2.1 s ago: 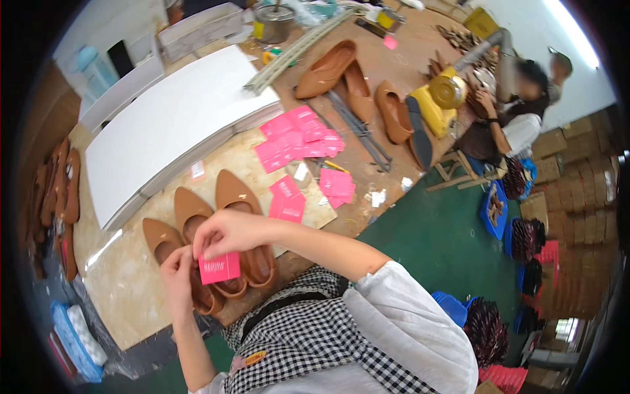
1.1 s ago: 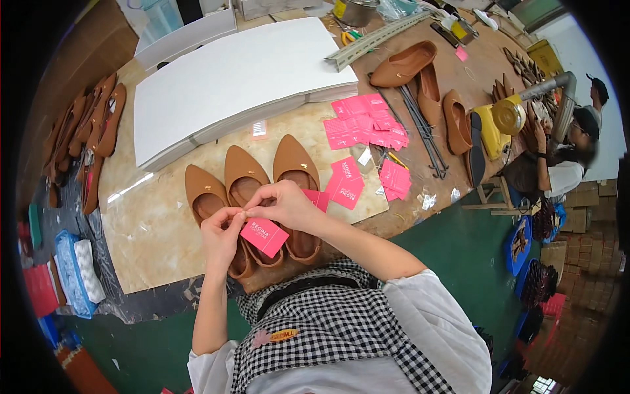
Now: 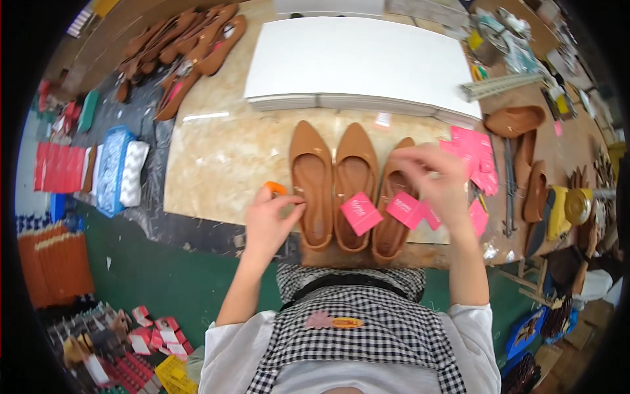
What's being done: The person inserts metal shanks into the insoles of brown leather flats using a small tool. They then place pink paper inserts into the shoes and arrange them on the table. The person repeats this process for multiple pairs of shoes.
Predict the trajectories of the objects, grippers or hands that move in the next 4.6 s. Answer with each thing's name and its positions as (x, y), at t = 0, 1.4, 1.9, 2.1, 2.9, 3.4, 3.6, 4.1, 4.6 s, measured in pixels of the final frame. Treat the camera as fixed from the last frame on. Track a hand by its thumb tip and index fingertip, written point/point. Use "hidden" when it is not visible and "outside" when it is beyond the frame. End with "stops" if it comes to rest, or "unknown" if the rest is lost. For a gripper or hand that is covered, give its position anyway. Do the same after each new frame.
pink paper tag: hidden (361, 149) (318, 211) (315, 215) (316, 208) (323, 207) (307, 195) stops
pink paper tag: (406, 209) (406, 209) (406, 209) (406, 209) (406, 209) (406, 209) (406, 209) (398, 192) hidden
white tissue paper: hidden hidden hidden hidden hidden hidden (349, 52) (383, 55) (431, 200)
left hand: (299, 206)/(296, 199) (300, 203)/(295, 195) (288, 185)/(292, 193) (287, 182)/(295, 182) (303, 187)/(305, 185) (308, 183)/(311, 180) (294, 181)/(289, 169) (356, 66)/(355, 42) (421, 210)/(413, 207)
right hand: (408, 164)/(403, 156) (314, 185)/(314, 185) (301, 191)/(304, 187) (307, 196)/(303, 192) (313, 180)/(313, 179) (310, 181)/(312, 176) (324, 188)/(324, 165) (407, 197)/(414, 176) (447, 200)/(437, 180)

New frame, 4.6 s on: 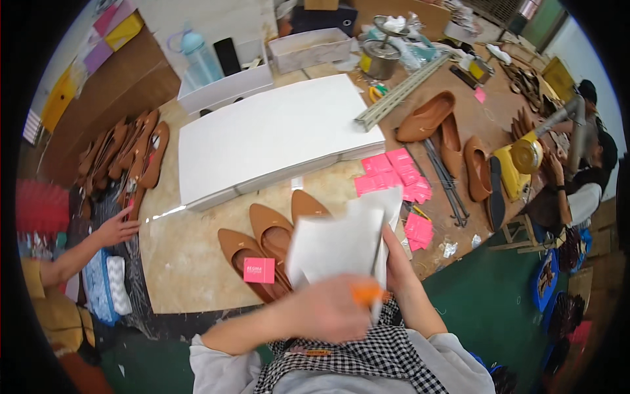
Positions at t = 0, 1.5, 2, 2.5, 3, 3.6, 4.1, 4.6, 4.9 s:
white tissue paper: (340, 246) (312, 215) stops
white tissue paper: hidden (264, 134) (336, 290) (284, 252) (268, 232) stops
white tissue paper: hidden hidden hidden (264, 138) (264, 138) (264, 138) (249, 259) stops
left hand: (337, 256)/(328, 257) (269, 146)/(259, 124) (321, 260)/(316, 247) (330, 283)/(310, 267) (339, 294)/(313, 272) (286, 148)/(280, 141) (243, 250)/(236, 234) (307, 303)/(291, 288) (301, 299)/(283, 281)
right hand: (367, 233)/(357, 218) (365, 237)/(361, 216) (328, 237)/(315, 223) (297, 244)/(285, 235) (274, 226)/(268, 203) (356, 236)/(355, 208) (281, 275)/(266, 228) (245, 258)/(241, 253) (235, 242)/(234, 235)

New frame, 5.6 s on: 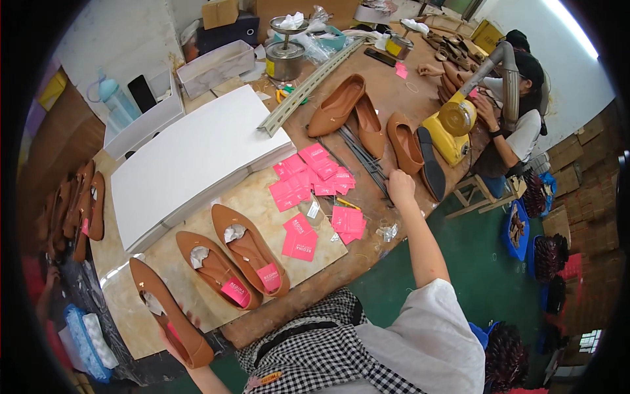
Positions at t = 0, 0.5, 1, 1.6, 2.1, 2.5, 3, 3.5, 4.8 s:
brown pointed flat shoe: (169, 315) (179, 265) (166, 273) (173, 296) (156, 304) stops
brown pointed flat shoe: (218, 271) (218, 271) (218, 271) (218, 271) (210, 280) (183, 265) (183, 280) (175, 293) (177, 323)
brown pointed flat shoe: (249, 250) (249, 250) (249, 250) (249, 250) (249, 250) (249, 250) (249, 250) (249, 250) (175, 278)
pink paper tag: (235, 292) (235, 292) (235, 292) (235, 292) (218, 313) (209, 304) (217, 312) hidden (181, 333)
pink paper tag: (174, 333) (203, 290) (193, 292) (190, 313) (163, 324) stops
pink paper tag: (269, 277) (269, 277) (269, 277) (269, 277) (269, 277) (269, 277) (269, 277) (269, 277) (203, 317)
white tissue paper: (234, 233) (234, 233) (234, 233) (234, 233) (234, 233) (234, 233) (234, 233) (234, 233) (163, 264)
white tissue paper: (199, 256) (199, 256) (199, 256) (199, 256) (194, 262) (165, 248) (164, 262) (164, 282) hidden
white tissue paper: (153, 302) (173, 253) (168, 262) (161, 280) (152, 294) stops
thin dark shank rod: (379, 179) (309, 210) (179, 267) (173, 296) (159, 311) stops
thin dark shank rod: hidden hidden hidden hidden (369, 178) (211, 261) (183, 271) (171, 293) (175, 319)
thin dark shank rod: hidden hidden hidden hidden hidden hidden hidden (361, 161) (186, 281)
left hand: (161, 324)/(171, 306) (167, 293)/(200, 267) (166, 296)/(183, 271) (171, 308)/(184, 298) (194, 286)/(195, 275) (173, 285)/(208, 269) (183, 297)/(194, 273) (184, 293)/(166, 278) (171, 308)/(186, 276)
right hand: (385, 179)/(390, 176) (292, 254)/(281, 230) (207, 291)/(198, 273) (263, 236)/(258, 227) (384, 185)/(389, 183) (248, 279)/(236, 258) (200, 289)/(192, 269) (363, 181)/(365, 178) (212, 298)/(203, 286)

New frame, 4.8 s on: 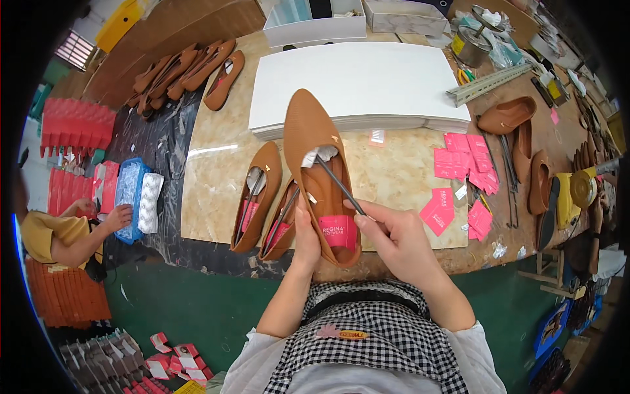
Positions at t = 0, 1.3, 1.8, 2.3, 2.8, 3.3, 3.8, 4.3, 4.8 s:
brown pointed flat shoe: (256, 197) (186, 106) hidden hidden hidden hidden hidden hidden hidden
brown pointed flat shoe: (282, 222) (209, 97) hidden hidden hidden hidden hidden hidden hidden
brown pointed flat shoe: (321, 177) (223, 131) hidden hidden hidden hidden hidden hidden hidden
brown pointed flat shoe: (506, 115) (506, 115) (506, 115) (419, 107) (290, 257) (278, 206) stops
brown pointed flat shoe: (522, 153) (522, 153) (522, 153) (472, 115) (341, 215) (349, 204) (309, 203) stops
brown pointed flat shoe: (538, 182) (538, 182) (538, 182) (538, 182) (536, 169) (401, 183) (378, 199) (374, 197) (347, 195)
brown pointed flat shoe: (547, 214) (547, 214) (547, 214) (547, 214) (547, 214) (547, 214) (547, 214) (544, 202) (381, 194)
left hand: (291, 203)/(320, 182) (184, 135)/(183, 125) (344, 109)/(359, 87) (308, 160)/(317, 130) (336, 241)/(324, 202) (362, 271)/(357, 247) (273, 223)/(265, 197) (379, 265)/(379, 243) (359, 256)/(350, 243)
right hand: (363, 217)/(354, 200) (449, 220)/(445, 207) (503, 126)/(518, 132) (439, 125)/(436, 122) (528, 180)/(528, 180) (413, 239)/(417, 232) (429, 206)/(432, 187) (540, 204)/(550, 201) (402, 198)/(396, 193)

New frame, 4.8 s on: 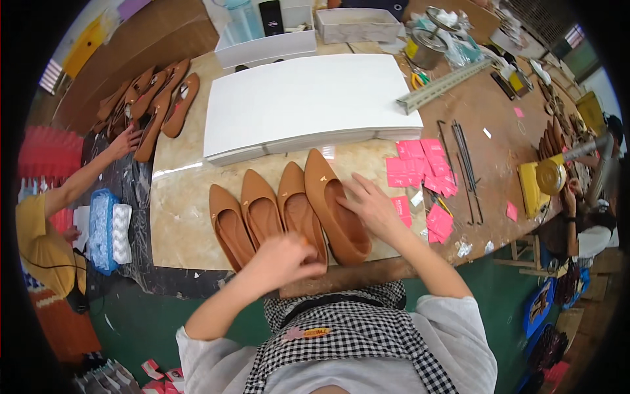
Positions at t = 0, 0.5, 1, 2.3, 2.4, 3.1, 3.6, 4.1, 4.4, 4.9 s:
white tissue paper: (307, 100) (302, 101) (367, 258) (330, 186) stops
white tissue paper: hidden hidden (307, 102) (277, 109) (277, 109) (281, 239) (282, 207) (288, 201) (292, 197) (292, 197)
left hand: (318, 273)/(308, 260) (302, 106)/(293, 85) (368, 287)/(356, 275) (315, 118)/(313, 96) (301, 112)/(296, 92) (293, 219)/(286, 201) (344, 274)/(328, 270) (332, 186)/(326, 170) (308, 110)/(305, 93) (301, 103)/(295, 84)
right hand: (356, 210)/(350, 205) (333, 266)/(338, 252) (366, 261)/(352, 237) (390, 193)/(390, 173) (397, 198)/(396, 180) (321, 251)/(318, 203) (302, 210)/(295, 196) (313, 194)/(312, 171) (356, 224)/(353, 203) (363, 221)/(358, 199)

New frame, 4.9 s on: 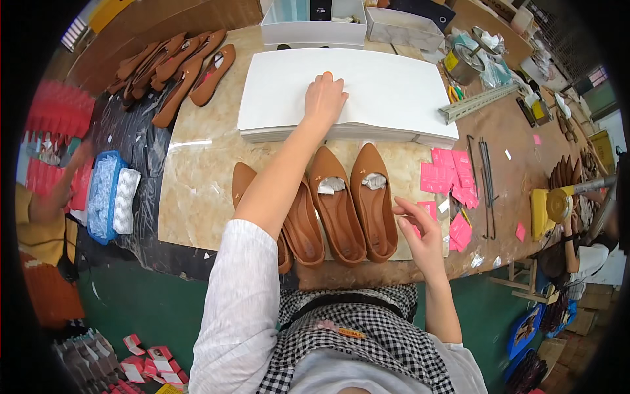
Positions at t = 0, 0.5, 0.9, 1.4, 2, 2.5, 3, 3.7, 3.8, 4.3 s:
brown pointed flat shoe: (302, 217) (302, 217) (302, 217) (297, 206) stops
white tissue paper: (345, 91) (386, 117) (309, 217) (290, 200) (278, 187) hidden hidden (287, 187) stops
white tissue paper: hidden hidden (345, 90) (345, 90) (345, 90) (345, 87) (306, 212) (235, 215) (241, 202) (244, 201)
left hand: (347, 94)/(344, 74) (392, 151)/(385, 146) (308, 208)/(303, 195) (339, 268)/(324, 264) (323, 239)/(307, 245) (364, 104)/(359, 92) (296, 215)/(283, 192) (293, 256)/(284, 259) (294, 255)/(284, 258) (226, 232)/(226, 225)
right hand: (401, 221)/(399, 199) (427, 203)/(419, 180) (339, 225)/(341, 177) (296, 206)/(290, 198) (290, 178)/(287, 162) (406, 231)/(409, 210) (334, 230)/(328, 190) (244, 204)/(242, 197) (240, 190)/(239, 181) (495, 230)/(499, 217)

